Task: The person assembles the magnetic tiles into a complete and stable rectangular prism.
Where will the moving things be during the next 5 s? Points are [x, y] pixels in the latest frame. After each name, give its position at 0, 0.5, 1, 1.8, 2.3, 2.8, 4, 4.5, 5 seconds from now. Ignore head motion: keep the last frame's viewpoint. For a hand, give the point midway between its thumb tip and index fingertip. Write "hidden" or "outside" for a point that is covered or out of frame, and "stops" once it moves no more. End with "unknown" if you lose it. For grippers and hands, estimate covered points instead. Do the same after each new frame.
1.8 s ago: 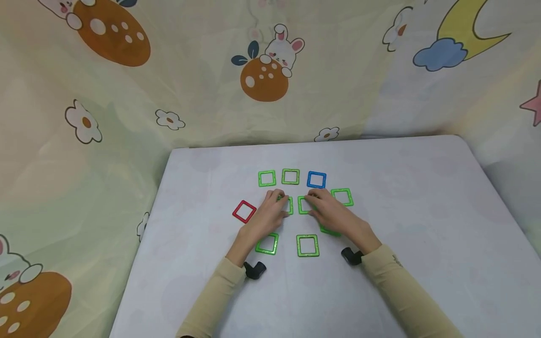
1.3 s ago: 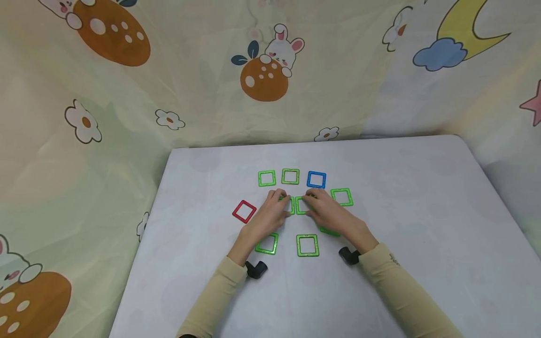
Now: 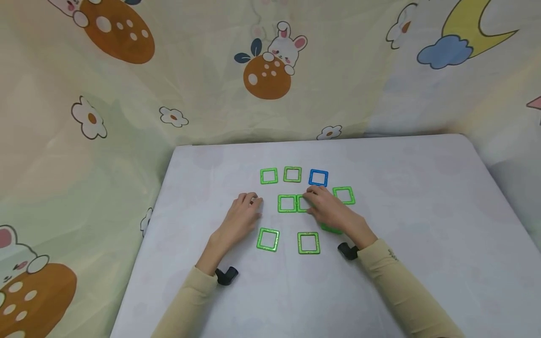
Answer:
red square magnetic tile: hidden hidden hidden [257, 206] [264, 202] [267, 200] [273, 199] stops
left hand: [262, 208] [254, 210] [256, 210] [259, 205] [267, 202] [272, 200] [278, 199] [279, 199] [278, 187]

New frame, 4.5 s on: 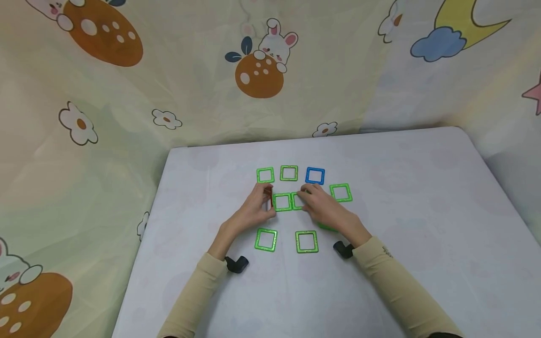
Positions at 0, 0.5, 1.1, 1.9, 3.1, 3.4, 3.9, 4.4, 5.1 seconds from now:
green and red square magnetic tile: [306, 241] [306, 241] [306, 241] [306, 241] [306, 242] [305, 243] [307, 245] [301, 234] [293, 224]
left hand: [275, 198] [274, 187] stops
right hand: [301, 202] [301, 202] [302, 202] [303, 227] [308, 244] [306, 241] [306, 237] [301, 229] [293, 221]

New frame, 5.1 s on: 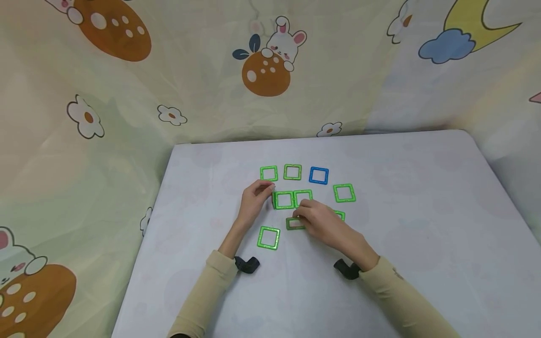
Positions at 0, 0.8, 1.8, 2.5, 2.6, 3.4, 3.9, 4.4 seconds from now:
green and red square magnetic tile: [297, 223] [287, 213] [283, 207] stops
right hand: [297, 220] [288, 209] [284, 204] [289, 204] [291, 204] [314, 211] [331, 215] [336, 220]

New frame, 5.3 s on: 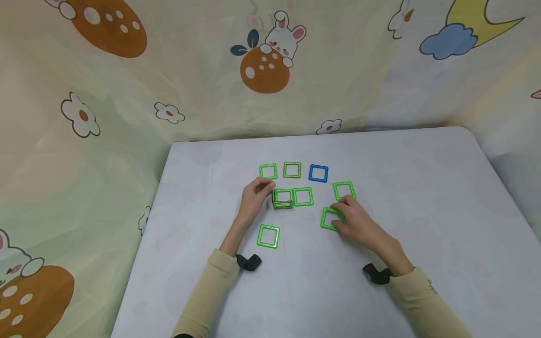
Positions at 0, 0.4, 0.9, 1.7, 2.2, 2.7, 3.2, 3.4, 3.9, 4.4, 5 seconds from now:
green square magnetic tile: [331, 219] [331, 221] [327, 216] [316, 210] [310, 208] [304, 205] stops
right hand: [334, 216] [336, 214] [333, 211] [321, 208] [313, 206] [307, 204] [306, 202] [305, 202] [306, 202] [320, 199] [338, 197]

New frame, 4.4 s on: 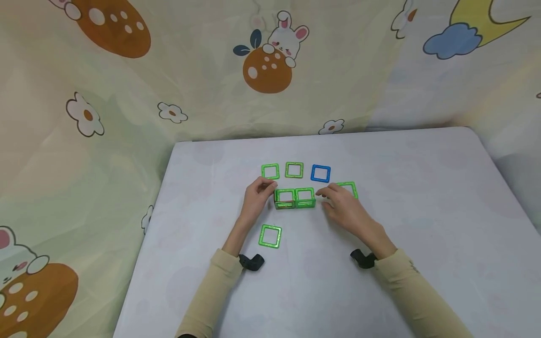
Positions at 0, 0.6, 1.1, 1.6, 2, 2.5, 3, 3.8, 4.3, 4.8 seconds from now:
green square magnetic tile: [347, 191] [347, 191] [342, 193] [341, 193] [341, 194] [340, 194] [336, 194] [327, 194] [322, 194] [319, 193]
right hand: [323, 199] [340, 197] [341, 193] [341, 194] [342, 193] [341, 192] [335, 192] [325, 193] [322, 194] [321, 193]

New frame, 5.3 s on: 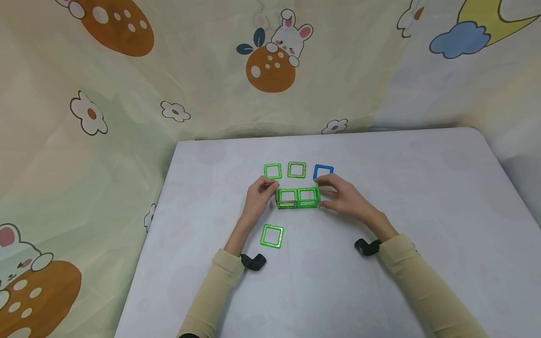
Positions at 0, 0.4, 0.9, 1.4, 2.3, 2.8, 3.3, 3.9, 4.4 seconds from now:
green square magnetic tile: [307, 196] [307, 196] [307, 196] [307, 196] [310, 201] [308, 208] [301, 215] [296, 216] [296, 215]
red square magnetic tile: [277, 194] [277, 195] [277, 195] [278, 195] [281, 191] [287, 187] [292, 185] stops
green square magnetic tile: [308, 204] [308, 204] [308, 204] [308, 203] [308, 210] [301, 214] [292, 217] [286, 216] [286, 216]
green square magnetic tile: [319, 193] [317, 194] [318, 194] [318, 194] [321, 202] [317, 214] [305, 223] [297, 225] [297, 226]
right hand: [320, 194] [318, 194] [319, 195] [319, 195] [325, 204] [323, 217] [315, 228] [313, 223] [321, 193]

